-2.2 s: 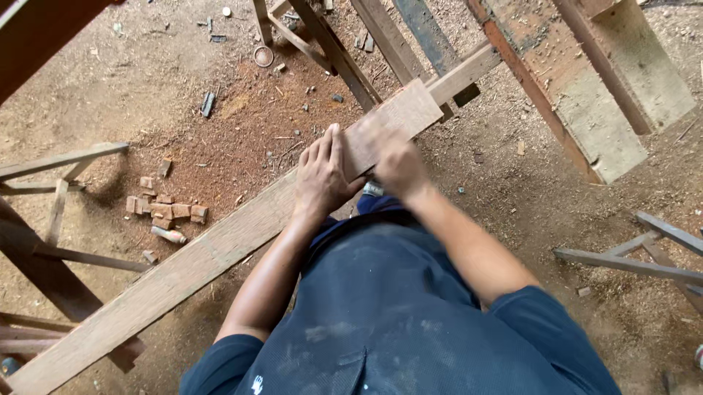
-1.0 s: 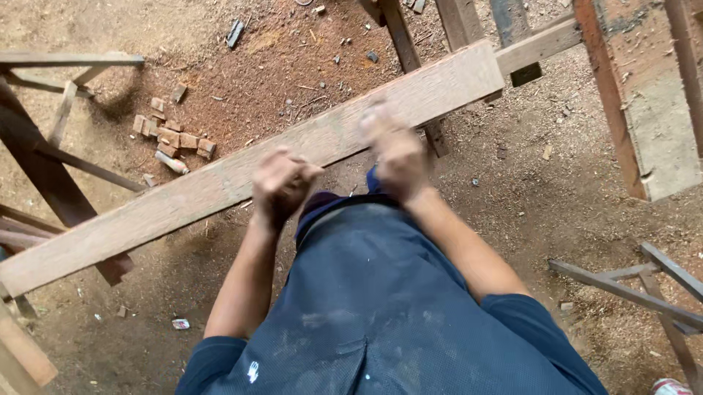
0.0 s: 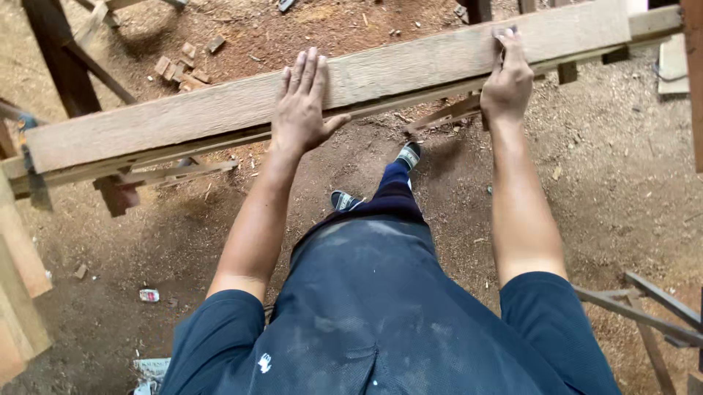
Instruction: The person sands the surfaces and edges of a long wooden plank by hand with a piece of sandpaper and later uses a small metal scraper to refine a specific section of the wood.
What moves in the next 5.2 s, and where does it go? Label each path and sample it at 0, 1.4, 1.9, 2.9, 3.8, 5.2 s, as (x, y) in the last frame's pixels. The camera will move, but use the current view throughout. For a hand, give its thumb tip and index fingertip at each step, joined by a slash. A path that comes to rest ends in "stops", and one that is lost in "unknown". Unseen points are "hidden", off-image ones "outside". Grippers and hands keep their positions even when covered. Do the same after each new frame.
folded piece of sandpaper: (504, 35) (373, 118) (256, 137) (176, 165) (132, 159) (173, 145)
left hand: (347, 113)/(317, 56) (359, 117)/(359, 110) (255, 155)/(243, 135) (172, 173)/(159, 163) (159, 168)/(166, 149) (180, 167)/(161, 153)
right hand: (497, 44)/(488, 33) (415, 90)/(411, 56) (345, 172)/(312, 125) (323, 181)/(287, 148) (289, 165)/(255, 120) (268, 166)/(239, 111)

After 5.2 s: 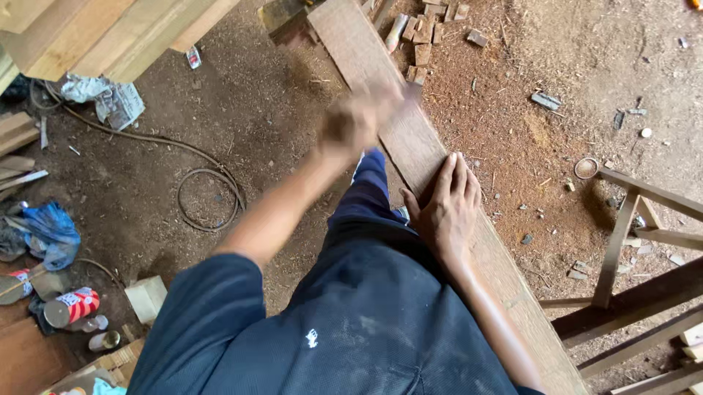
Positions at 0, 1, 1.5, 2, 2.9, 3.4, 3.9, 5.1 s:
folded piece of sandpaper: (403, 99) (396, 83) (381, 86) (368, 58) (422, 188) (373, 78) hidden (415, 93)
left hand: (380, 110)/(391, 88) (384, 106)/(392, 92) (405, 84)/(411, 72) (380, 69)/(385, 63) (384, 144)/(404, 143) (356, 68)/(363, 51) unknown
right hand: (404, 192)/(456, 155) (407, 196)/(459, 153) (403, 195)/(454, 158) (397, 205)/(454, 168) (389, 212)/(454, 196) (384, 209)/(458, 190) (428, 273)/(493, 255) (452, 251)/(495, 239)

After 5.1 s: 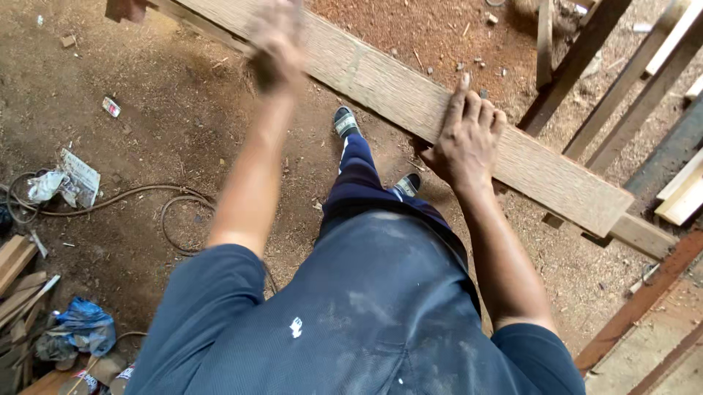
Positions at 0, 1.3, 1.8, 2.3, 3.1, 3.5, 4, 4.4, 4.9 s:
folded piece of sandpaper: (289, 11) (463, 103) (324, 47) (512, 144) (613, 144) (487, 96) (506, 99) (467, 82) (489, 80)
left hand: (316, 28)/(327, 1) (441, 105)/(457, 95) (317, 54)/(331, 49) (496, 165)/(524, 126) (444, 157)/(450, 139) (446, 67)/(451, 40) (439, 123)/(472, 36) (443, 103)/(468, 33) (448, 120)/(492, 34)
right hand: (444, 125)/(469, 80) (496, 180)/(572, 121) (492, 183)/(573, 116) (486, 175)/(548, 118) (618, 144)/(619, 137) (520, 119)/(509, 103) (547, 129)/(539, 116) (504, 102)/(502, 88) (541, 114)/(545, 101)

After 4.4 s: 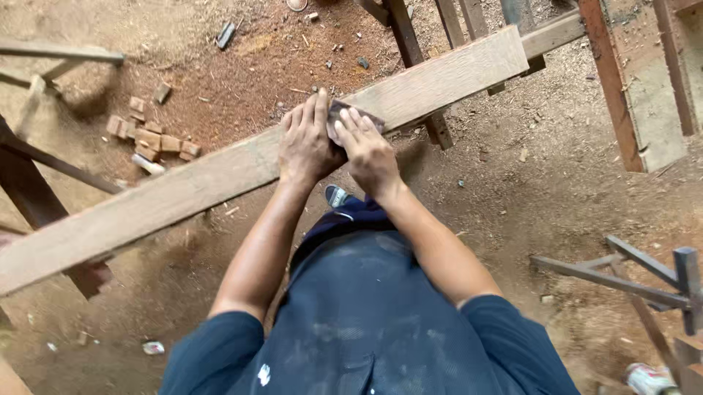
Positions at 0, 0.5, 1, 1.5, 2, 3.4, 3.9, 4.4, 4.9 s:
folded piece of sandpaper: (351, 120) (365, 103) (418, 102) (512, 54) (507, 47) (556, 25) (555, 53) (552, 70) (499, 87)
left hand: (352, 142)/(323, 90) (364, 151)/(335, 83) (367, 158)/(353, 98) (366, 157)/(356, 104) (366, 158)/(357, 109) (394, 146)/(365, 109) (411, 142)/(383, 112) (422, 147)/(391, 118) (429, 148)/(391, 117)
right hand: (386, 111)/(377, 101) (418, 94)/(414, 81) (440, 99)/(440, 87) (512, 72)/(507, 62) (493, 56)/(480, 58) (578, 30)/(563, 5) (568, 53)/(560, 48) (561, 68)/(553, 68) (496, 85)/(497, 83)

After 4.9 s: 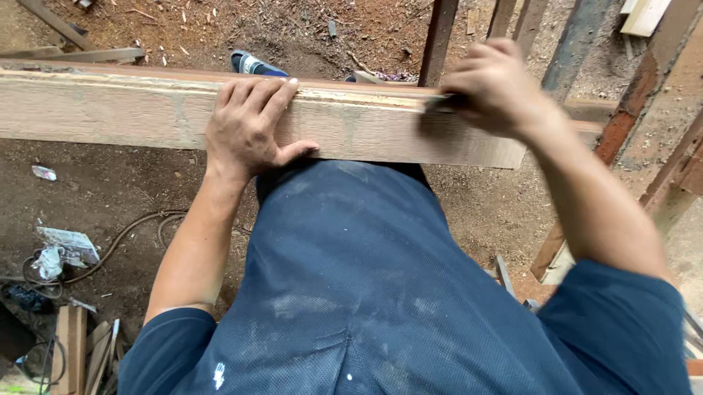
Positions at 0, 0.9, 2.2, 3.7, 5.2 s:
folded piece of sandpaper: (442, 103) (432, 115) (401, 132) (231, 131) (195, 84)
left hand: (321, 148)/(290, 82) (324, 157)/(280, 89) (326, 176)/(239, 89) (168, 110)/(141, 92) unknown
right hand: (439, 99)/(443, 97) (433, 118)/(437, 114) (397, 123)/(397, 125) (260, 117)/(249, 118) (199, 97)/(200, 95)

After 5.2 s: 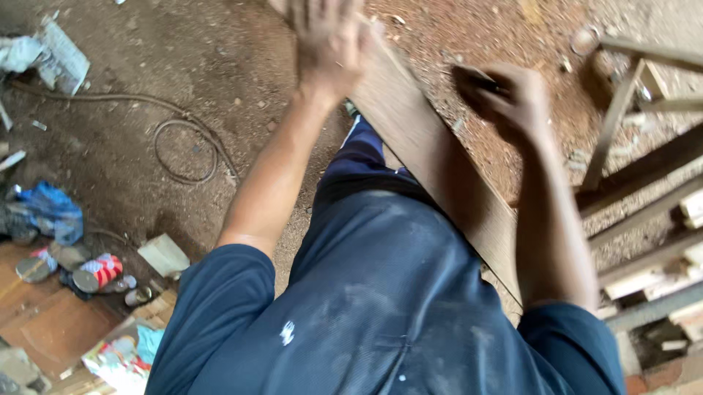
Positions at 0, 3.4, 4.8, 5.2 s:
folded piece of sandpaper: (475, 80) (327, 48) outside outside
right hand: (466, 89)/(463, 88) (331, 45)/(329, 36) outside outside

